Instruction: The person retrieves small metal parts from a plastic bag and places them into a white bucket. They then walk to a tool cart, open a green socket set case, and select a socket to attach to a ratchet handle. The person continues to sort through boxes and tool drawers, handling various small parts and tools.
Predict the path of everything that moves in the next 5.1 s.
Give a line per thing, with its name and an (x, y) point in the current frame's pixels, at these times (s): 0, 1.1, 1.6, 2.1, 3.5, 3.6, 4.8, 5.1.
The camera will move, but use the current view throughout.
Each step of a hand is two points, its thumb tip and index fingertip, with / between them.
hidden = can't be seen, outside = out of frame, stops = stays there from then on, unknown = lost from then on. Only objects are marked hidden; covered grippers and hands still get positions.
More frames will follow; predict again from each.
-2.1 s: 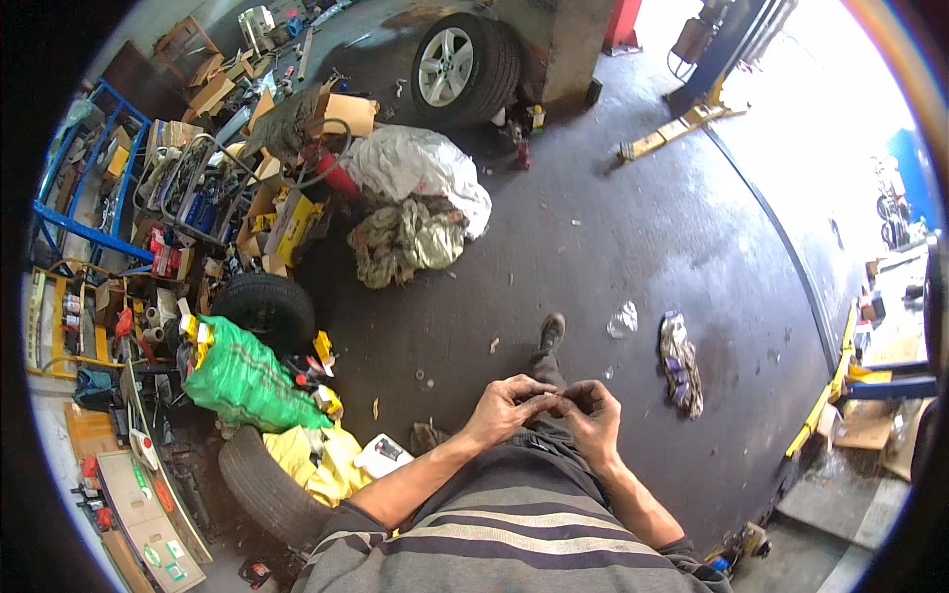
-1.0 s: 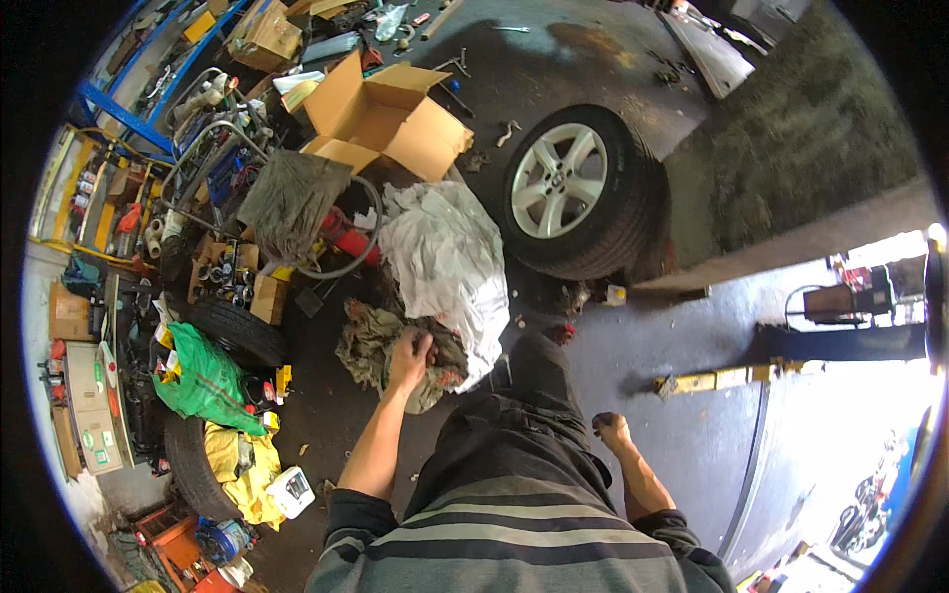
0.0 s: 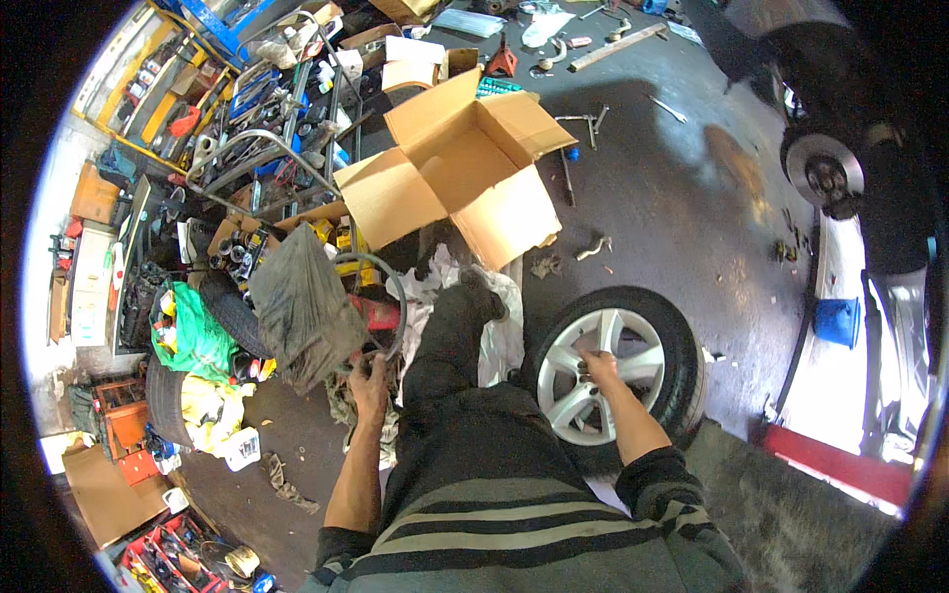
small metal hose clamp: hidden hidden hidden (341, 147) (345, 127) (344, 128) hidden hidden
large open cardboard box: (457, 163) (438, 128) (449, 64) outside (355, 8) (353, 7) (344, 16) (344, 16)
left hand: (380, 356)/(382, 358) (408, 264)/(409, 269) (354, 189)/(359, 196) (344, 134)/(349, 143) (342, 120)/(353, 126) (342, 121)/(352, 128) (463, 85)/(471, 90) (387, 85)/(402, 86)
right hand: (580, 350)/(580, 357) (491, 196)/(485, 199) (544, 87)/(534, 94) outside (342, 5)/(339, 10) (340, 5)/(338, 9) (302, 51)/(285, 61) (302, 60)/(280, 69)

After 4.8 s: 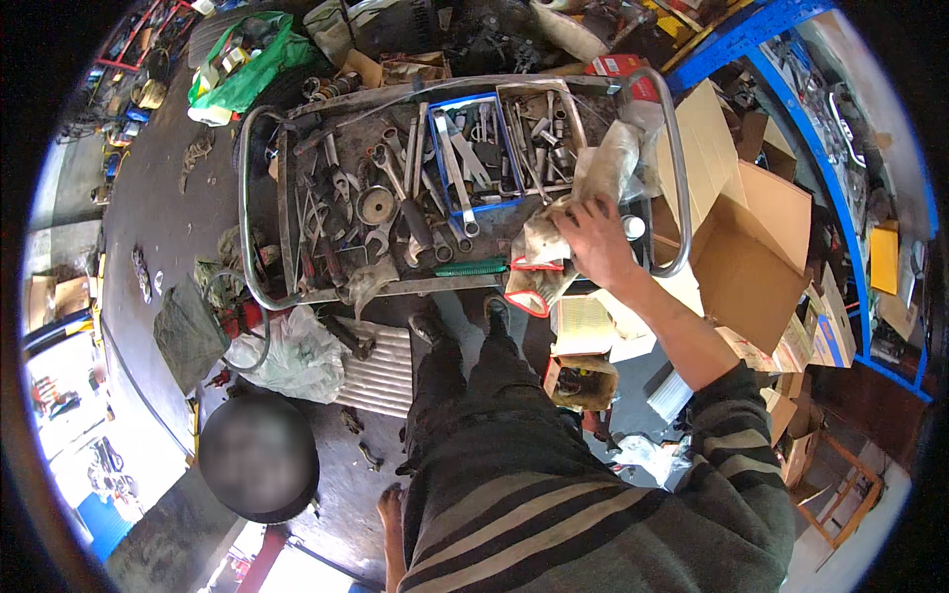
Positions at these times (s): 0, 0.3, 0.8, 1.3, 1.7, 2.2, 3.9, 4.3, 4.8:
small metal hose clamp: hidden hidden (385, 483) (355, 475) (328, 466) (326, 493) (355, 521) stops
long screwdriver with dark handle: (329, 255) (329, 255) (329, 255) (314, 249) (369, 447) (362, 504) (387, 531) stops
left hand: (393, 485)/(399, 483) (363, 447)/(376, 449) (366, 470)/(379, 464) (360, 481)/(370, 476) (311, 466)/(322, 451) (314, 499)/(321, 482) (344, 523)/(354, 509) (349, 529)/(360, 515) (342, 526)/(353, 517)
right hand: (574, 255)/(554, 220) (513, 279)/(503, 229) (343, 277)/(358, 252) (309, 265)/(336, 253) (410, 452)/(400, 429) (410, 497)/(382, 490) (410, 526)/(422, 523) (422, 537)/(396, 531) (414, 538)/(407, 521)

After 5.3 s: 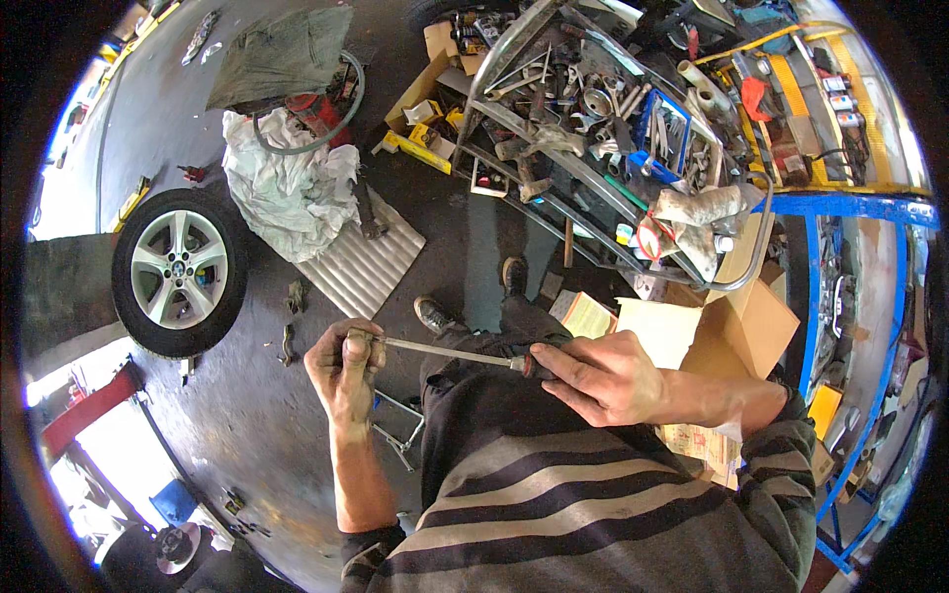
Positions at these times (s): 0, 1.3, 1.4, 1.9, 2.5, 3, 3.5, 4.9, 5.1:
small metal hose clamp: (372, 341) (460, 237) (463, 234) (469, 198) (478, 204) (477, 218) (474, 217) hidden hidden
left hand: (356, 335)/(374, 328) (454, 252)/(456, 251) (463, 235)/(465, 232) (472, 202)/(473, 191) (481, 209)/(480, 198) (483, 222)/(482, 216) (478, 221)/(478, 215) (484, 210)/(486, 208) (485, 210)/(486, 209)
right hand: (550, 387)/(537, 351) (639, 172)/(655, 161) (600, 205)/(608, 188) (483, 180)/(491, 161) (484, 180)/(489, 161) (492, 168)/(498, 158) (510, 153)/(521, 148) (498, 196)/(506, 198) (519, 221)/(531, 220)

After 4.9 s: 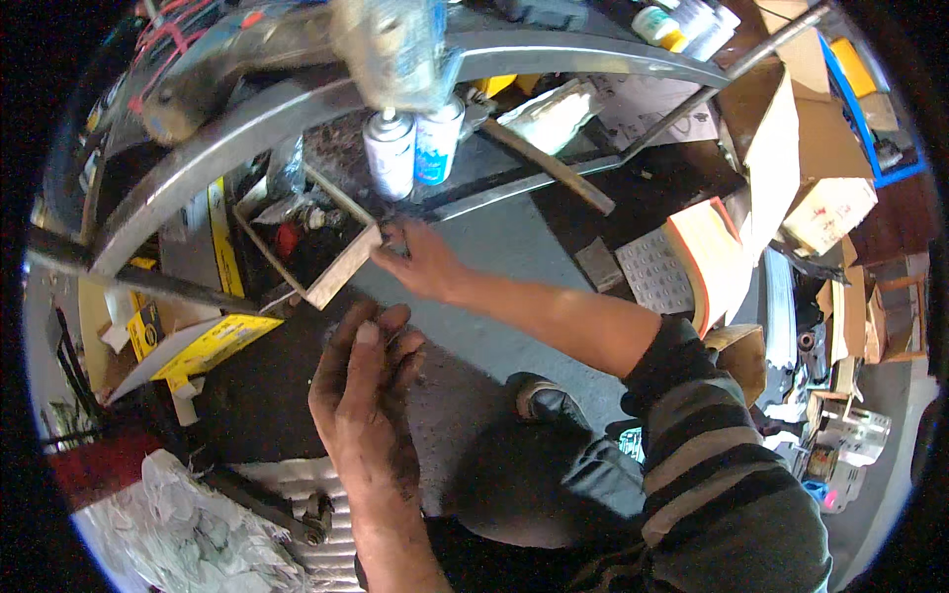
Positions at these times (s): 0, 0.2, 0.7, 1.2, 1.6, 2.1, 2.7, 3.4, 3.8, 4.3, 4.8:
small metal hose clamp: hidden hidden hidden hidden hidden hidden hidden hidden hidden (719, 452) (637, 421)
left hand: (363, 327)/(368, 310) (363, 323)/(370, 310) (393, 360)/(384, 336) (439, 319)/(442, 301) (479, 327)/(479, 312) (512, 303)/(501, 289) (431, 298)/(433, 296) outside (751, 480)/(752, 465) (719, 458)/(706, 453) (645, 422)/(633, 418)
right hand: (374, 252)/(392, 239) (457, 242)/(470, 218) (564, 133)/(561, 131) (472, 467)/(444, 440) (402, 553)/(389, 533) (402, 537)/(382, 518) (433, 588)/(388, 587) outside outside (654, 559)/(648, 559) (638, 466)/(640, 465)

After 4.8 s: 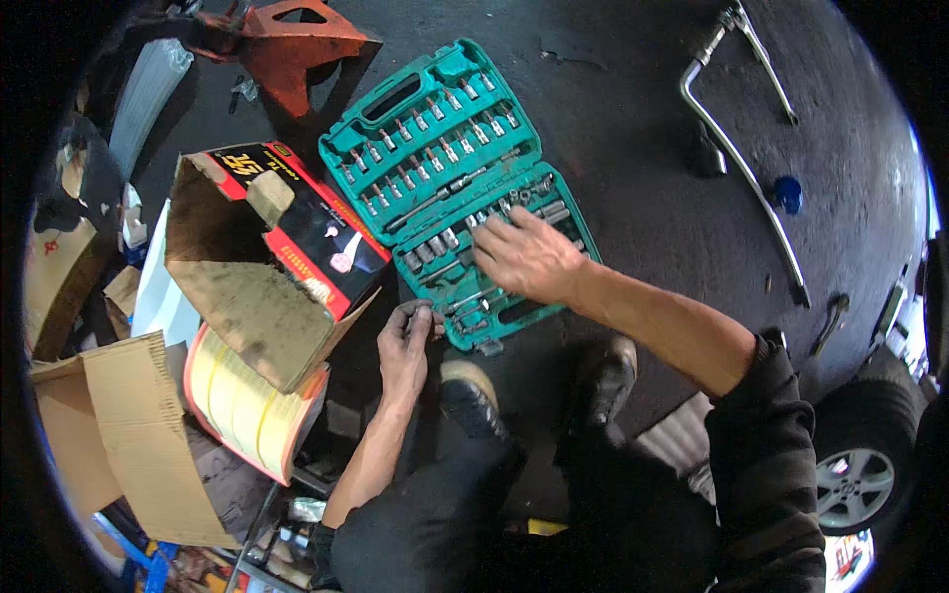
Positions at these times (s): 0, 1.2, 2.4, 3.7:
small metal hose clamp: (432, 313) (458, 309) (463, 316) (476, 318)
socket driver with black handle: (463, 261) (555, 309) (555, 276) (492, 234)
small chrome socket: (482, 218) (482, 218) (475, 317) (485, 216)
left hand: (425, 309)/(430, 307) (443, 303)/(454, 295) (451, 322)/(465, 300) (472, 325)/(470, 307)
right hand: (495, 259)/(492, 252) (555, 350)/(563, 315) (487, 320)/(482, 297) (505, 230)/(498, 226)

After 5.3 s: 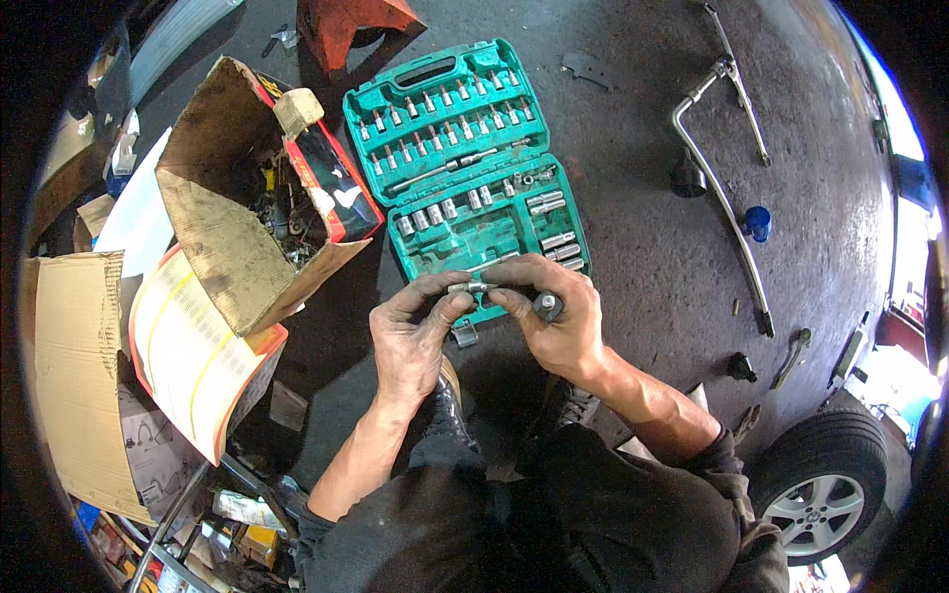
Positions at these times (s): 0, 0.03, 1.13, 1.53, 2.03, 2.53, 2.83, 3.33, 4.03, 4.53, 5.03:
small metal hose clamp: (458, 289) (458, 288) (458, 308) (457, 318) (474, 346) (484, 410) (467, 385) hidden hidden hidden hidden
socket driver with black handle: (547, 305) (545, 306) (538, 315) (530, 322) (569, 339) (579, 405) (571, 398) (548, 367) (510, 336) (537, 335) (521, 330)
small chrome socket: (476, 286) (476, 287) (474, 310) (471, 319) (490, 345) (500, 411) (475, 391) (460, 361) (417, 332) (432, 333) (426, 330)
left hand: (466, 295)/(463, 275) (467, 296)/(464, 275) (455, 304)/(462, 299) (457, 315)/(462, 309) (485, 360)/(488, 368) (501, 429)/(501, 416) (483, 406)/(490, 388) (449, 356)/(466, 390) (414, 338)/(437, 359) (417, 335)/(442, 350) (419, 332)/(445, 358)
right hand: (496, 297)/(488, 268) (494, 298)/(488, 266) (578, 337)/(548, 299) (565, 340)/(537, 304) (590, 345)/(570, 313) (586, 425)/(582, 386) (585, 410)/(567, 407) (552, 391)/(567, 373) (512, 347)/(507, 314) (554, 353)/(541, 323) (553, 347)/(517, 305)

